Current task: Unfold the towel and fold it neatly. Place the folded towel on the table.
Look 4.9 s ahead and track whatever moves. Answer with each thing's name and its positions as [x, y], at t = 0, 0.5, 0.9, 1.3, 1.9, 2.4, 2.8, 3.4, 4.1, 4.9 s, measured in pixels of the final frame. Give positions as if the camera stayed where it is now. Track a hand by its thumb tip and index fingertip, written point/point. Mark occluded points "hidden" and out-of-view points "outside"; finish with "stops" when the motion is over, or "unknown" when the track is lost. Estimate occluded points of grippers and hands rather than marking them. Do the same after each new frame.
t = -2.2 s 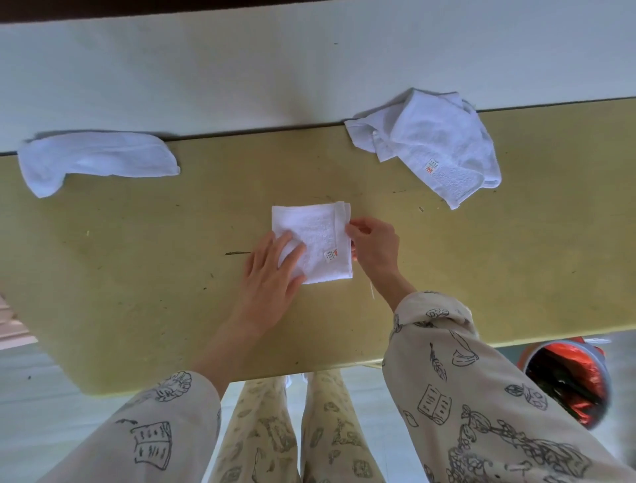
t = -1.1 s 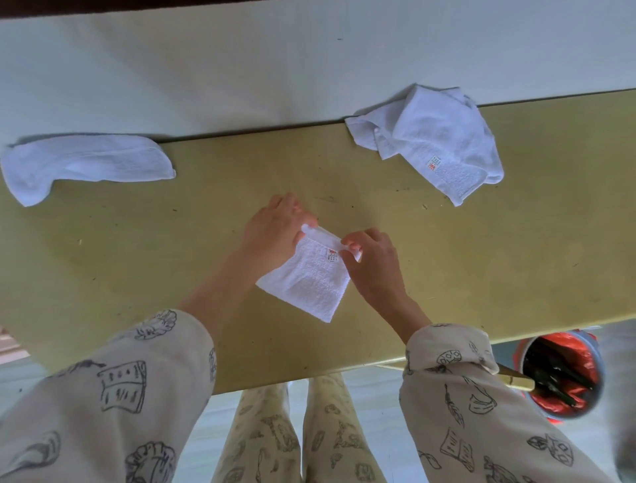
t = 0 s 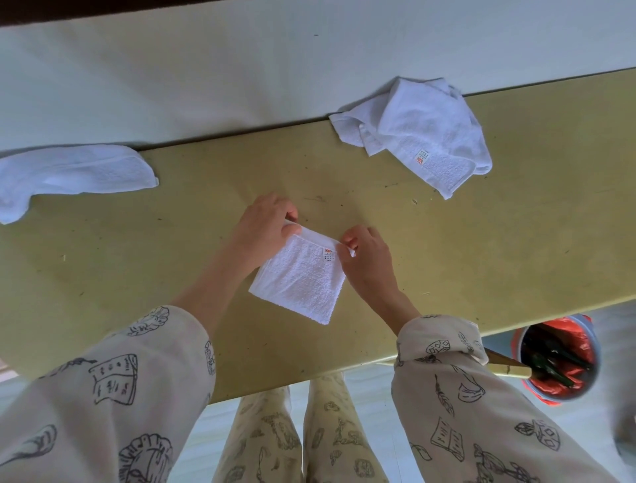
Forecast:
white towel with small label: [301, 272] [301, 277] [302, 273] [301, 272] [299, 272] [300, 271] [298, 275] [281, 296] outside hidden
left hand: [300, 222]/[293, 215] [288, 231]/[282, 226] [278, 226]/[272, 213] [273, 227]/[259, 213] [276, 271]/[284, 255] [290, 281]/[283, 243] [286, 321]/[281, 278] [267, 338]/[267, 298] outside unknown
right hand: [342, 245]/[342, 241] [343, 250]/[344, 247] [340, 241]/[339, 238] [336, 237]/[334, 234] [318, 267]/[311, 247] [311, 277]/[317, 243] [333, 279]/[339, 272] [298, 288]/[306, 295] outside unknown

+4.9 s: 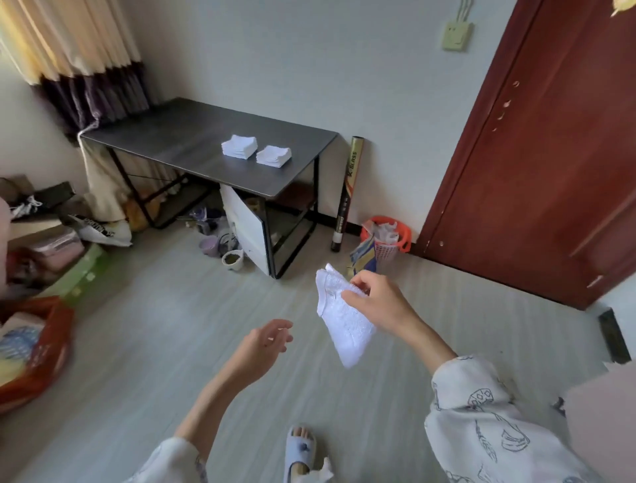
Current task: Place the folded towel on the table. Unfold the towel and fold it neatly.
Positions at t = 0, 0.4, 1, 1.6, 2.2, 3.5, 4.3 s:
white towel with small label: [345, 316] [243, 198] [233, 149] [260, 143] [273, 154] hidden hidden
left hand: [284, 332]/[296, 330] [226, 209]/[236, 224] [221, 145]/[226, 150] [251, 134]/[253, 137] [265, 146]/[266, 149] [358, 186]/[365, 188] outside
right hand: [345, 293]/[349, 295] [243, 182]/[247, 186] [242, 139]/[244, 144] [272, 141]/[271, 145] [285, 152]/[285, 154] [369, 203]/[370, 207] outside

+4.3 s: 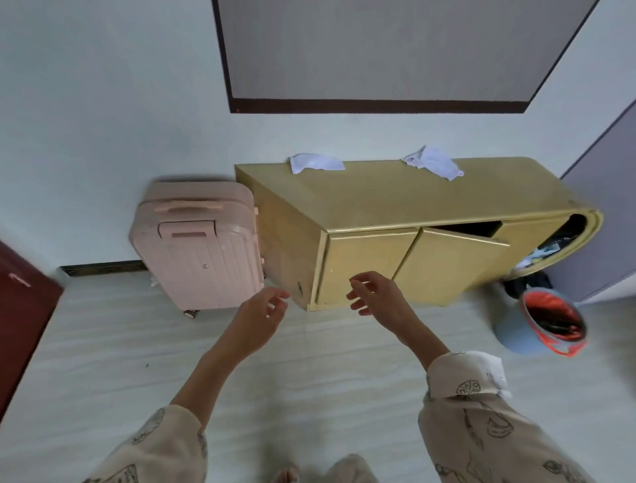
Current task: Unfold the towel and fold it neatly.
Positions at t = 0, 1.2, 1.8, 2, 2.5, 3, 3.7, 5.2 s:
plain white towel: [316, 162] [316, 162] [325, 160] [340, 151] [387, 146] [392, 115] [394, 192] [388, 200]
left hand: [283, 299]/[287, 294] [308, 164]/[307, 162] [323, 155]/[321, 158] [343, 146]/[341, 149] [382, 131]/[380, 136] [379, 95]/[374, 100] [369, 189]/[367, 188] [351, 186]/[347, 190]
right hand: [353, 281]/[349, 282] [350, 189]/[355, 179] [350, 188]/[356, 180] [355, 162]/[362, 156] [409, 136]/[406, 142] [429, 101]/[422, 103] [423, 188]/[423, 193] [411, 183]/[412, 183]

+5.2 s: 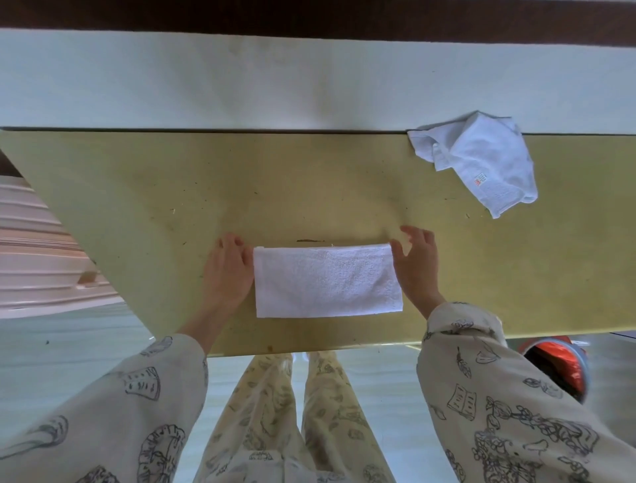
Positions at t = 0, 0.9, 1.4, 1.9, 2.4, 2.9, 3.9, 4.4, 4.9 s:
plain white towel: [327, 281] [323, 280] [325, 280] [326, 272] [327, 270] [328, 269] [330, 263] [359, 264] [363, 266]
left hand: [245, 246]/[240, 247] [283, 276]/[282, 252] [278, 263]/[263, 261] [262, 260]/[250, 239] [266, 249]/[264, 243] [260, 250]/[272, 237] [278, 241]/[270, 239] [376, 261]/[373, 255] [356, 265]/[366, 254]
right hand: [394, 240]/[399, 230] [343, 277]/[352, 247] [344, 276]/[353, 247] [344, 270]/[354, 240] [345, 267]/[354, 239] [344, 267]/[353, 240] [344, 262]/[353, 233] [399, 278]/[384, 266] [388, 263]/[386, 264]

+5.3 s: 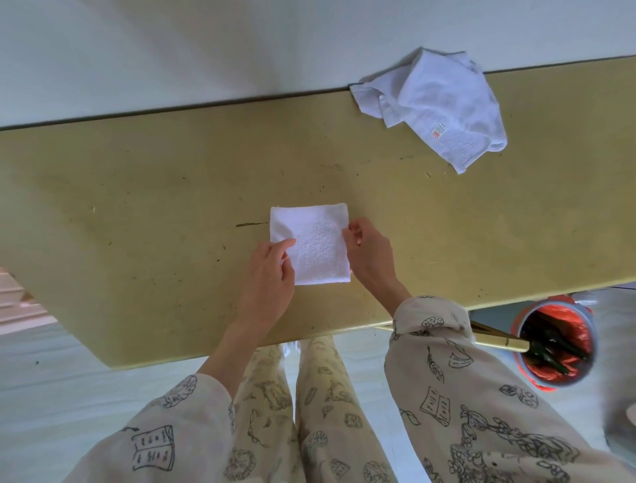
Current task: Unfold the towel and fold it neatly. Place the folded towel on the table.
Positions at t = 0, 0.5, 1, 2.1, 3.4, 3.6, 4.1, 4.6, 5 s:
plain white towel: [310, 244] [308, 246] [309, 246] [307, 247] [248, 352] outside hidden hidden hidden
left hand: [285, 257]/[293, 236] [296, 266]/[294, 222] [295, 274]/[300, 208] [294, 259]/[287, 226] [258, 358]/[257, 334] outside/[192, 432] outside unknown
right hand: [349, 227]/[345, 228] [342, 221]/[340, 230] [340, 219]/[345, 241] [323, 254]/[329, 224] [290, 309]/[295, 325] [232, 392]/[239, 418] outside unknown

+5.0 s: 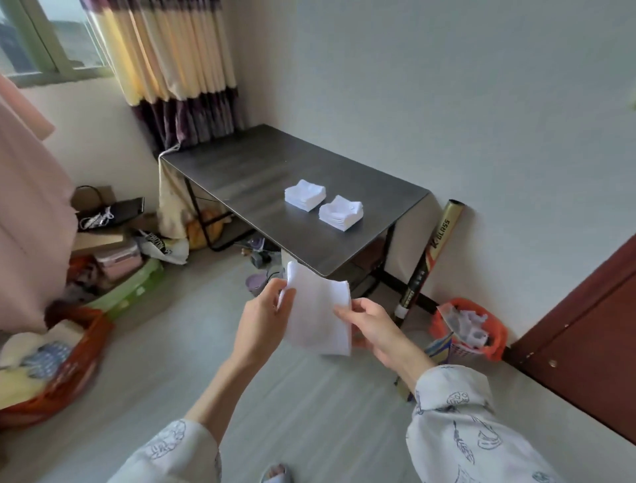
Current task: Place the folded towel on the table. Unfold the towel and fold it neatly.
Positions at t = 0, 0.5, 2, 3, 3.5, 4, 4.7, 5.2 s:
plain white towel: [317, 312] [300, 203] [302, 176] [299, 156] hidden hidden hidden hidden
left hand: [290, 290]/[290, 295] [282, 199]/[283, 201] [297, 185]/[297, 189] [357, 193]/[361, 196] outside unknown
right hand: [332, 307]/[335, 307] [317, 218]/[318, 218] [316, 196]/[319, 197] [375, 214]/[373, 211] outside unknown

